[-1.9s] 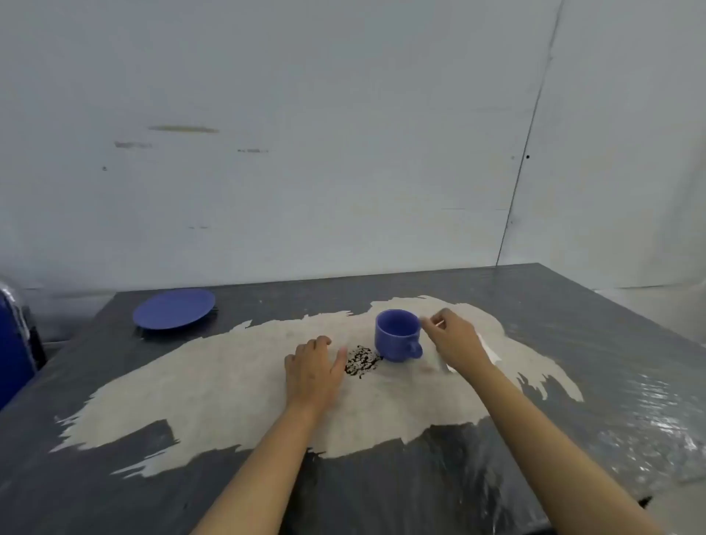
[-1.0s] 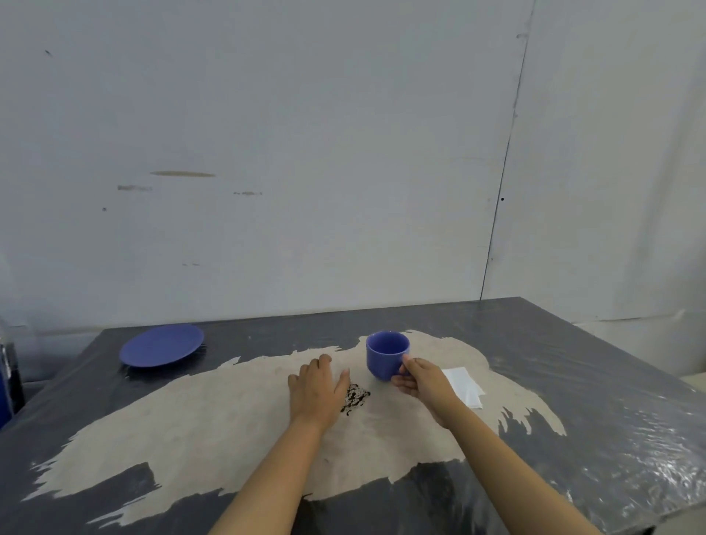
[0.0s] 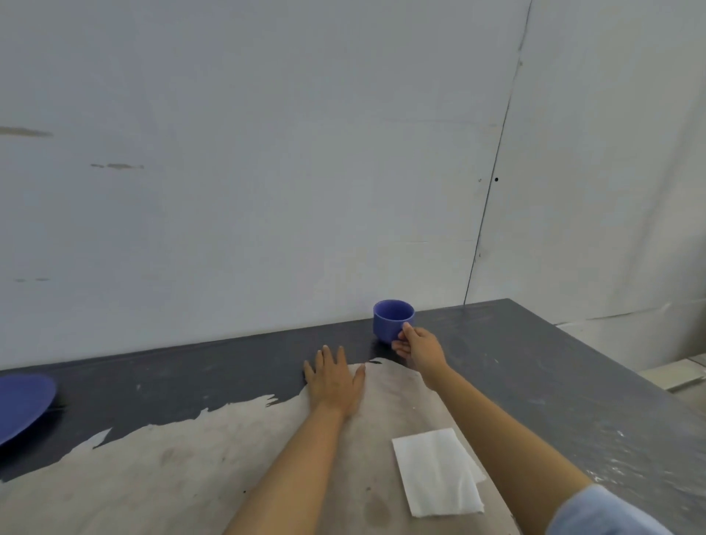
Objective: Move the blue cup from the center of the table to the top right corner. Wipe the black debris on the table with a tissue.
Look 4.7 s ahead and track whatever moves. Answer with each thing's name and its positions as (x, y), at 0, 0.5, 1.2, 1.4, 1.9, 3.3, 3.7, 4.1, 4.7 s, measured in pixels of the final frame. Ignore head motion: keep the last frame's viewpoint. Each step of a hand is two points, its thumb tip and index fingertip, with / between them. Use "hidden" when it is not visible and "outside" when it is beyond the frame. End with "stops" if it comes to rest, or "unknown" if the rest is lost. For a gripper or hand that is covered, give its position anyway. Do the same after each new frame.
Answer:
white tissue: (438, 472) (438, 472) (438, 472) (440, 478) (384, 440) (290, 489) (245, 526) outside outside
black debris: (277, 504) (277, 504) (277, 504) (277, 504) (277, 504) (277, 504) (259, 527) hidden hidden
left hand: (361, 362)/(338, 345) (364, 364)/(340, 347) (410, 426)/(394, 420) (412, 446)/(394, 436) (352, 392)/(345, 397) (179, 509)/(196, 490) stops
right hand: (406, 326)/(398, 336) (405, 327)/(398, 338) (416, 411)/(420, 409) (432, 438)/(434, 427) (388, 388)/(394, 388) (298, 478)/(294, 442) (257, 502)/(254, 466) outside/(228, 507) (228, 534)/(237, 514)

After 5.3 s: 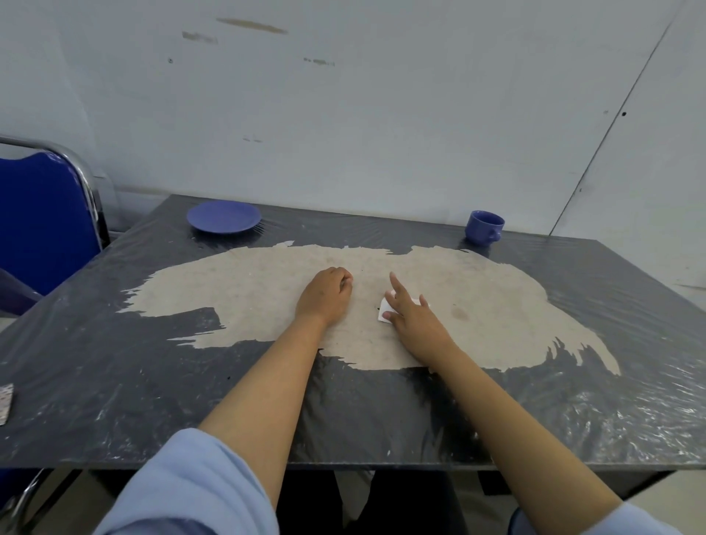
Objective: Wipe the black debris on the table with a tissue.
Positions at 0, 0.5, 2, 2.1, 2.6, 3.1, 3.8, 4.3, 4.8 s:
white tissue: (389, 308) (375, 303) (408, 307) (404, 305) (390, 308) (409, 297) (398, 302) (409, 314) (413, 310)
left hand: (347, 277)/(349, 279) (346, 278)/(349, 278) (357, 295)/(349, 277) (358, 293)/(351, 278) (360, 291)/(351, 278) (359, 290)/(351, 278) (360, 290)/(352, 278) (387, 286)/(390, 286) (411, 314)/(410, 304)
right hand: (388, 311)/(392, 274) (377, 302)/(378, 274) (403, 316)/(401, 300) (398, 313)/(396, 297) (390, 314)/(380, 303) (414, 296)/(403, 290) (401, 304)/(389, 295) (453, 276)/(432, 274) (450, 298)/(442, 293)

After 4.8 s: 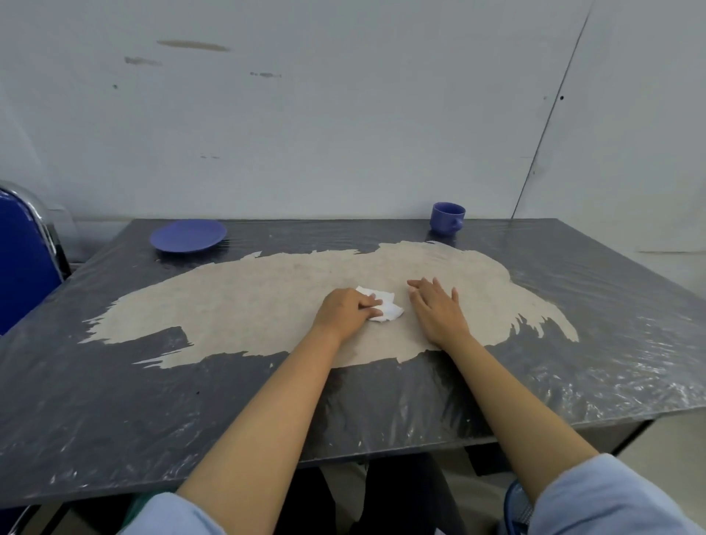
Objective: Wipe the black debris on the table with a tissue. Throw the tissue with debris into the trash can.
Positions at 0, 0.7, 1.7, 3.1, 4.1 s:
white tissue: (381, 304) (372, 319) (368, 287) (354, 294) (360, 313)
left hand: (379, 309)/(378, 299) (351, 315)/(371, 316) (366, 292)/(370, 284) (307, 277)/(323, 283) (340, 300)/(347, 306)
right hand: (415, 289)/(409, 285) (414, 287)/(411, 291) (391, 262)/(378, 269) (357, 291)/(359, 291) (367, 305)/(363, 302)

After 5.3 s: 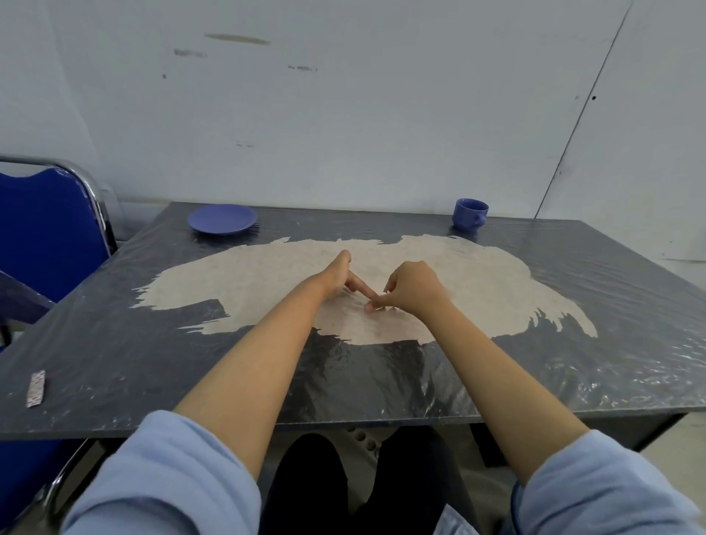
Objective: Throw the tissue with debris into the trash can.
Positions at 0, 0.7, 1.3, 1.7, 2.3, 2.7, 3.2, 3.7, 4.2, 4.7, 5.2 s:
white tissue: (377, 307) (384, 307) (398, 308) (387, 311) (395, 316) (395, 311) (413, 326) (418, 290) (410, 309) (474, 318) (605, 341)
left hand: (345, 258)/(377, 301) (333, 263)/(358, 293) (335, 264)/(357, 295) (335, 264)/(358, 296) (333, 265)/(357, 296) (333, 265)/(357, 295) (344, 256)/(354, 291) (349, 267)/(359, 293) (347, 264)/(359, 292) (428, 266)/(437, 285) (573, 296)/(592, 319)
right hand: (363, 306)/(390, 303) (376, 305)/(383, 305) (388, 297)/(394, 298) (378, 301)/(386, 302) (390, 312)/(392, 311) (384, 303)/(390, 304) (403, 314)/(405, 318) (404, 278)/(411, 284) (400, 303)/(407, 302) (464, 307)/(468, 314) (599, 339)/(591, 343)

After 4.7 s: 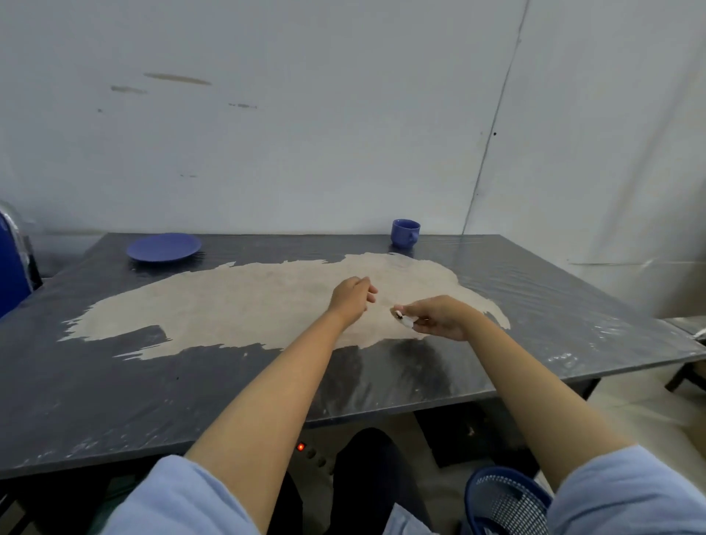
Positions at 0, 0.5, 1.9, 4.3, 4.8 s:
white tissue: (406, 320) (505, 325) (385, 335) outside outside
left hand: (364, 278)/(374, 295) (482, 293)/(497, 310) (330, 284)/(343, 299) (499, 504)/(498, 519) (580, 454)/(587, 464)
right hand: (398, 311)/(403, 318) (505, 327)/(503, 332) (378, 333)/(385, 337) (537, 527)/(531, 528) (604, 467)/(599, 446)

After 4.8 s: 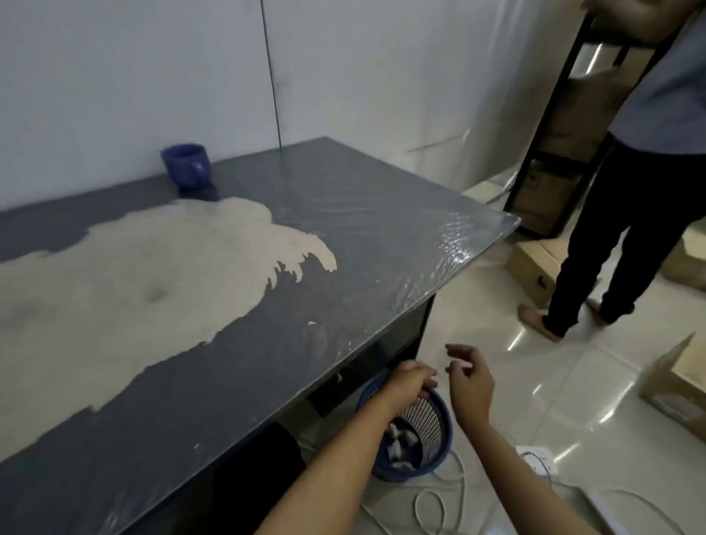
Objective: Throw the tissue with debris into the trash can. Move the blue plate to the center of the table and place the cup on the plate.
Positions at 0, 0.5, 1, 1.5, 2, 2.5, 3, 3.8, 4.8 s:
blue plate: outside outside outside outside outside outside (51, 296) (66, 308) (54, 335)
left hand: (432, 371)/(439, 375) (333, 236)/(354, 246) outside outside outside outside outside outside (171, 218)/(144, 215)
right hand: (453, 367)/(447, 350) (394, 205)/(378, 207) outside outside outside outside (79, 261)/(78, 285) (124, 247)/(136, 261) (201, 176)/(212, 182)

